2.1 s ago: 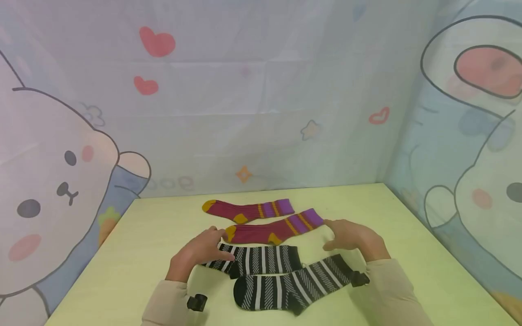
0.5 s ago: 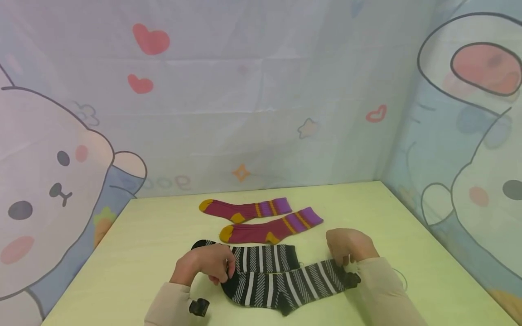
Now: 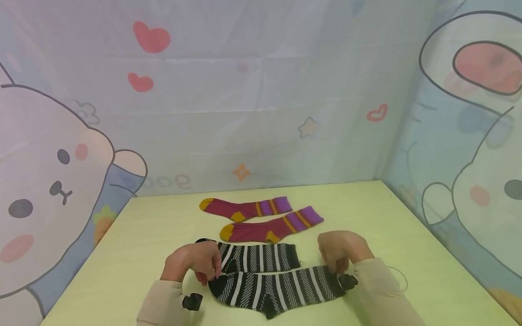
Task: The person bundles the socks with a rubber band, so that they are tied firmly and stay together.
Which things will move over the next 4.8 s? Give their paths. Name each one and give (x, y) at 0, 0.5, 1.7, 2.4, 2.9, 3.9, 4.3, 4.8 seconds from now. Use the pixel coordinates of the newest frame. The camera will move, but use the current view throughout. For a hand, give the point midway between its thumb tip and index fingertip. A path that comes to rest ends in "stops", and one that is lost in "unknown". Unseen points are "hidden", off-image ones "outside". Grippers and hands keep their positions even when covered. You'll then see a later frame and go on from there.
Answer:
black and white striped sock: (246, 258) (246, 258) (246, 258) (246, 258) (245, 256) (255, 244) (263, 254) (264, 274)
left hand: (215, 271) (207, 267) (202, 231) (205, 233) (206, 233) (215, 236) (220, 244) (219, 258)
right hand: (327, 262) (319, 264) (296, 237) (283, 241) (283, 243) (294, 217) (309, 232) (318, 253)

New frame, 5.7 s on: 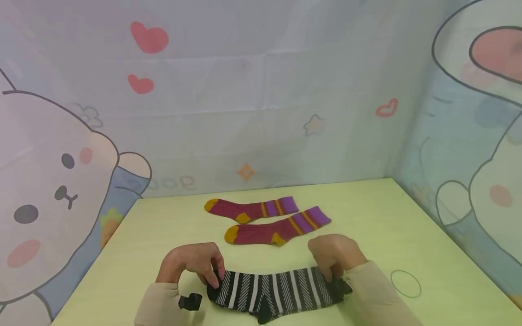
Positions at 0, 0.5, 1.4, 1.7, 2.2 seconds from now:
left hand: (221, 274) (222, 268) (224, 263) (225, 261) (226, 242)
right hand: (322, 268) (320, 269) (323, 259) (322, 258) (318, 235)

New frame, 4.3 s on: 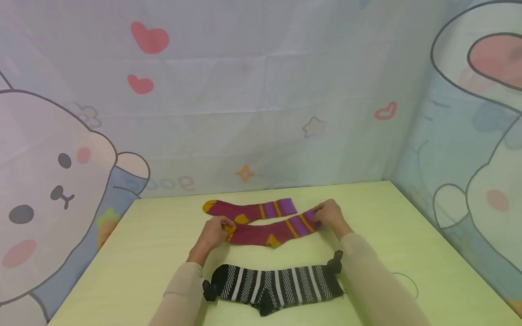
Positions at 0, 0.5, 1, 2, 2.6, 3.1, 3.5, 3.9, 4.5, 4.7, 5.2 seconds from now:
maroon, purple and yellow sock: (272, 233) (270, 233) (270, 240) (275, 275) (270, 281) (269, 283) stops
left hand: (231, 226) (230, 224) (229, 224) (224, 252) (219, 258) (216, 259) (213, 262) (214, 265) (216, 268) stops
right hand: (309, 212) (308, 213) (309, 216) (329, 245) (327, 257) (320, 259) (320, 263) (327, 271) stops

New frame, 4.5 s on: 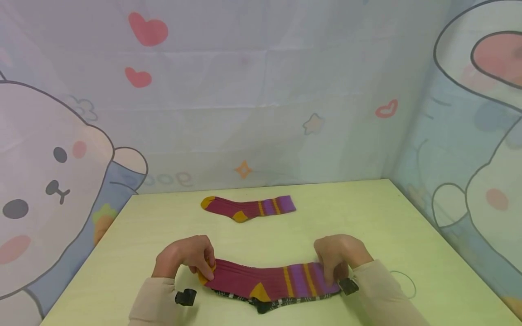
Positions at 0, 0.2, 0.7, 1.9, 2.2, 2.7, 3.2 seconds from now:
left hand: (214, 266) (214, 267) (213, 269) (216, 268) (215, 268) (216, 254) (220, 221)
right hand: (325, 273) (324, 273) (325, 271) (324, 266) (323, 266) (313, 240) (301, 213)

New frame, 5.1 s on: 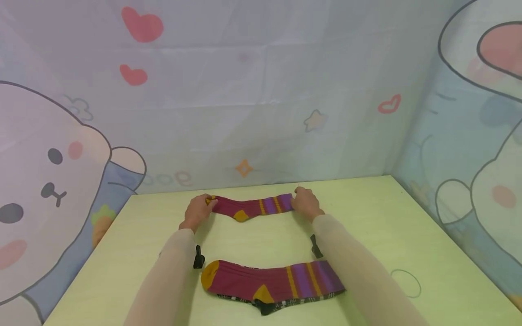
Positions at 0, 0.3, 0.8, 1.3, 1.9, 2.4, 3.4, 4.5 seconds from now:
maroon, purple and yellow sock: (246, 208) (247, 209) (246, 208) (247, 209) (247, 211) (247, 211) (255, 224) (266, 255)
left hand: (215, 197) (215, 199) (211, 203) (210, 204) (212, 203) (211, 200) (216, 207) (223, 220)
right hand: (290, 193) (290, 197) (290, 198) (289, 197) (286, 199) (289, 202) (298, 208) (318, 229)

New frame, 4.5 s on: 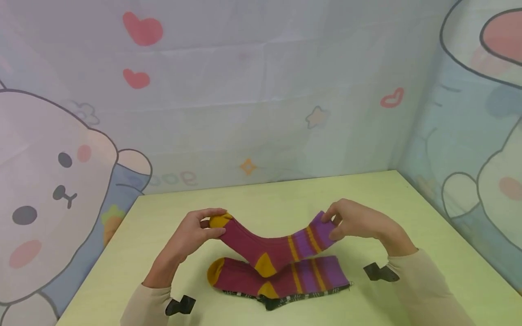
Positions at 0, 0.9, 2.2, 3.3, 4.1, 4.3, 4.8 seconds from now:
maroon, purple and yellow sock: (269, 252) (272, 270) (272, 277) stops
left hand: (226, 218) (228, 240) (218, 269) (216, 267) (220, 258) (221, 259) (217, 257)
right hand: (320, 226) (328, 245) (327, 259) (324, 256) (326, 259) stops

